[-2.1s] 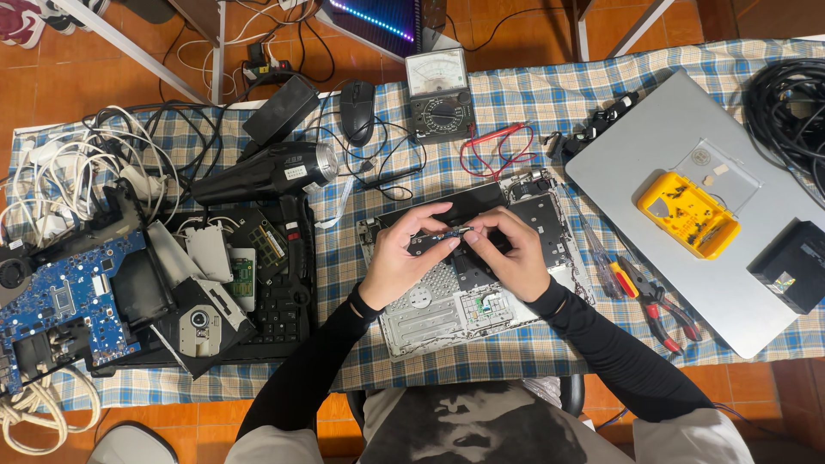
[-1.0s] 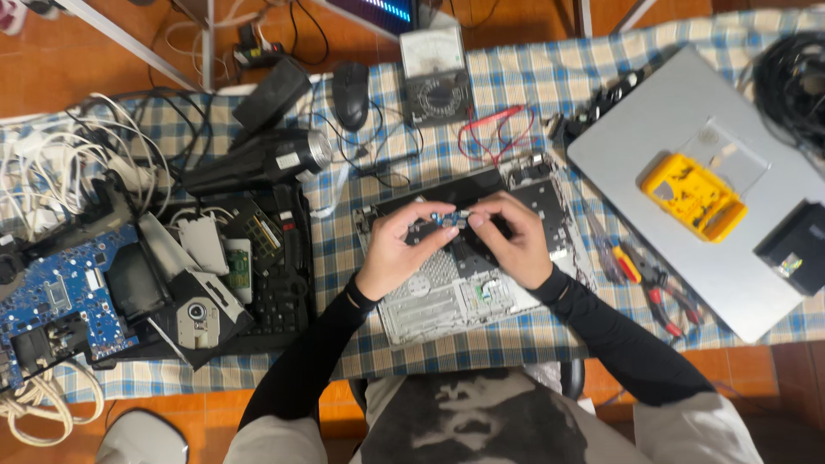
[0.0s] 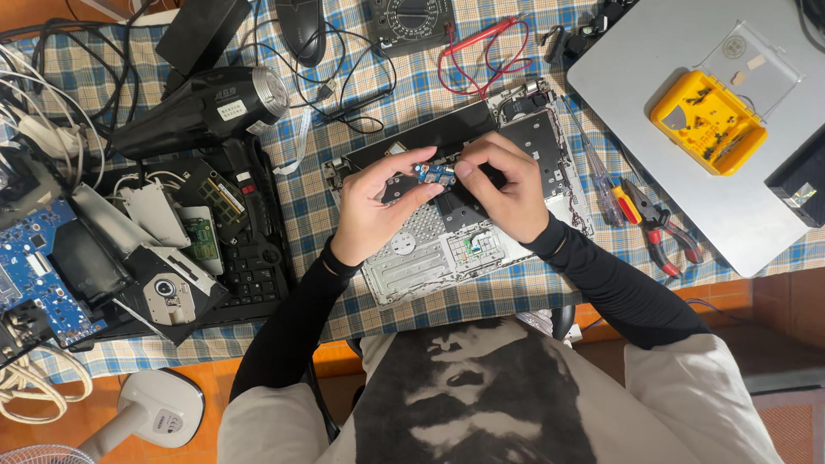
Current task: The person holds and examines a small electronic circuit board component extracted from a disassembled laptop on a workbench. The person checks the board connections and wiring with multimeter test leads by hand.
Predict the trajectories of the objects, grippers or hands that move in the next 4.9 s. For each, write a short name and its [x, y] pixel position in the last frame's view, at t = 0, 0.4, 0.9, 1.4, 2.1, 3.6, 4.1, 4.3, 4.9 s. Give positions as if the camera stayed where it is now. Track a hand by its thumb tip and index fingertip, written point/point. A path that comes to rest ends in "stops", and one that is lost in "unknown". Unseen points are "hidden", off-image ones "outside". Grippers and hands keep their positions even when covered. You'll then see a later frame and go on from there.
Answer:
small blue circuit board: [436, 173] [424, 177] [408, 150] [356, 129] [320, 117] [383, 130] [408, 175] [377, 141] [426, 201]
red multimeter test probe: [481, 35] [481, 35] [481, 35] [498, 42] [557, 17] [442, 35] [545, 56] [575, 56] [485, 156]
analog multimeter: [411, 15] [411, 15] [411, 15] [411, 15] [411, 15] outside outside stops
left hand: [438, 192]/[432, 156] [433, 190]/[419, 172] [418, 164]/[404, 149] [364, 139]/[353, 122] [330, 131]/[313, 115] [397, 147]/[387, 126] [422, 190]/[420, 166] [383, 153]/[371, 138] [442, 215]/[443, 202]
right hand: [461, 169]/[464, 167] [457, 176]/[446, 162] [533, 89]/[529, 80] [526, 50]/[517, 33] [578, 40]/[582, 29] [425, 61]/[426, 67] [531, 65]/[549, 74] [556, 61]/[554, 89] [465, 157]/[450, 143]

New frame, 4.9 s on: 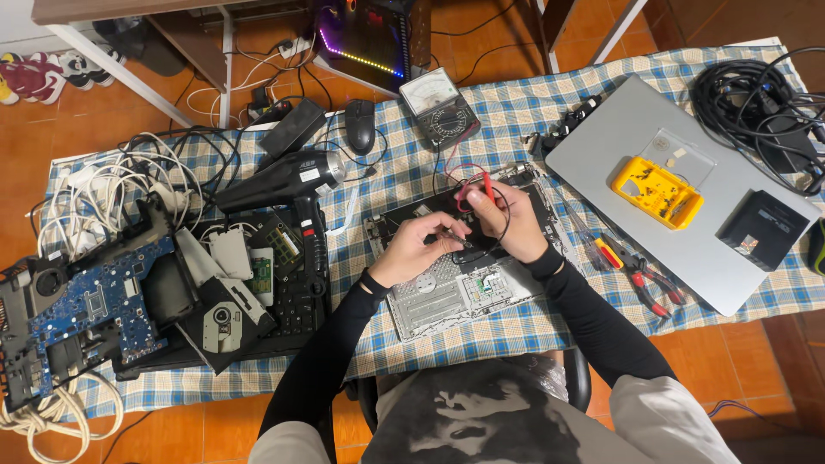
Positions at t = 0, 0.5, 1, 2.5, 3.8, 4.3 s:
small blue circuit board: [449, 235] [420, 200] [449, 237] [447, 209] stops
red multimeter test probe: [489, 188] [577, 142] [471, 193] [501, 190] [499, 193] [503, 186]
black multimeter test probe: [407, 173] [407, 173] [472, 203] [508, 181] [496, 190] [498, 193]
left hand: [461, 244]/[461, 235] [424, 205]/[421, 198] [448, 242]/[448, 233] [444, 221]/[447, 194] stops
right hand: [475, 193]/[464, 190] [582, 155]/[580, 147] [471, 216]/[466, 204] [501, 189]/[502, 179] [485, 201]/[491, 187] [479, 204]/[483, 189]

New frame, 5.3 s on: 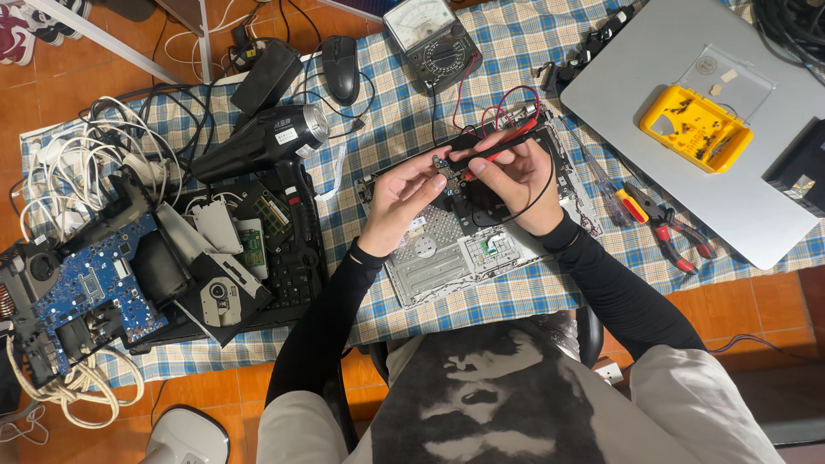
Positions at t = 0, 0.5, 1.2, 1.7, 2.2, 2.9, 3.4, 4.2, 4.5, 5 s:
small blue circuit board: [447, 171] [447, 173] [446, 172] [448, 173] [450, 174] [452, 182] [443, 183] [438, 191] [437, 189] [447, 178]
red multimeter test probe: [504, 140] [505, 142] [501, 145] [505, 145] [507, 147] [508, 145] [491, 170] [482, 175] [484, 166] [494, 160]
black multimeter test probe: [499, 148] [500, 150] [500, 145] [503, 141] [504, 149] [503, 148] [493, 162] [484, 167] [484, 161] [492, 151]
left hand: [442, 181]/[447, 148] [443, 183]/[448, 150] [442, 182]/[443, 145] [444, 183]/[445, 159] [448, 185]/[449, 163] [446, 190]/[447, 166] [437, 193]/[441, 174] [432, 200]/[434, 181] [435, 201]/[429, 174] [416, 290]/[412, 299]
right hand: [478, 165]/[480, 149] [478, 166]/[479, 149] [479, 163]/[482, 145] [480, 162]/[485, 140] [479, 166]/[488, 146] [475, 173]/[488, 155] [472, 181]/[484, 163] [467, 181]/[476, 165] [467, 179]/[473, 161] [476, 169]/[480, 152]

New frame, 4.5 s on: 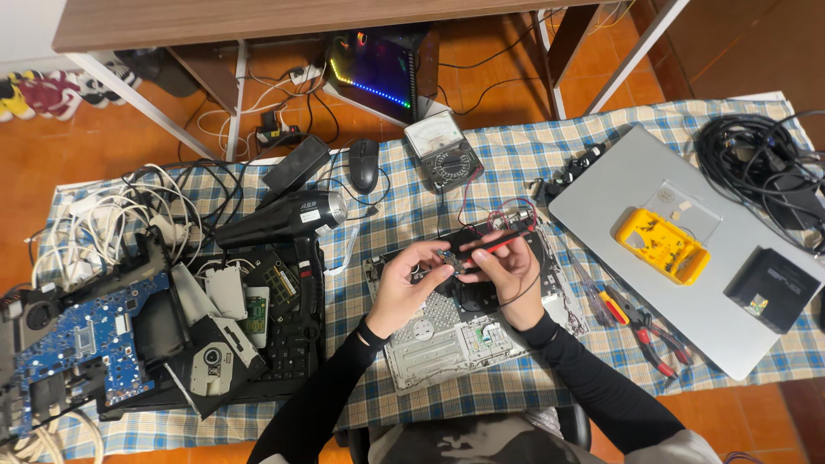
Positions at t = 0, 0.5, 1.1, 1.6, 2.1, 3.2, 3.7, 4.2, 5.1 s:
left hand: [451, 272]/[446, 247] [429, 357]/[426, 365] [403, 395]/[396, 409] [402, 398]/[392, 416] [406, 425]/[394, 444] outside outside outside outside

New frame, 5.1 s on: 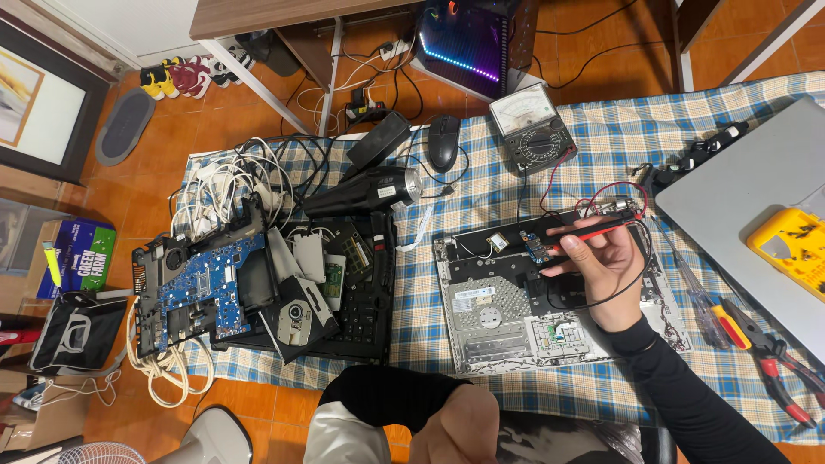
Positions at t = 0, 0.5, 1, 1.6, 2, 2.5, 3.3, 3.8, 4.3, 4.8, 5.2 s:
left hand: outside [447, 445]/[465, 460] [456, 389]/[488, 407] outside [493, 458]/outside [517, 384]/[533, 379] [524, 258]/[525, 249] [521, 261]/[525, 256] stops

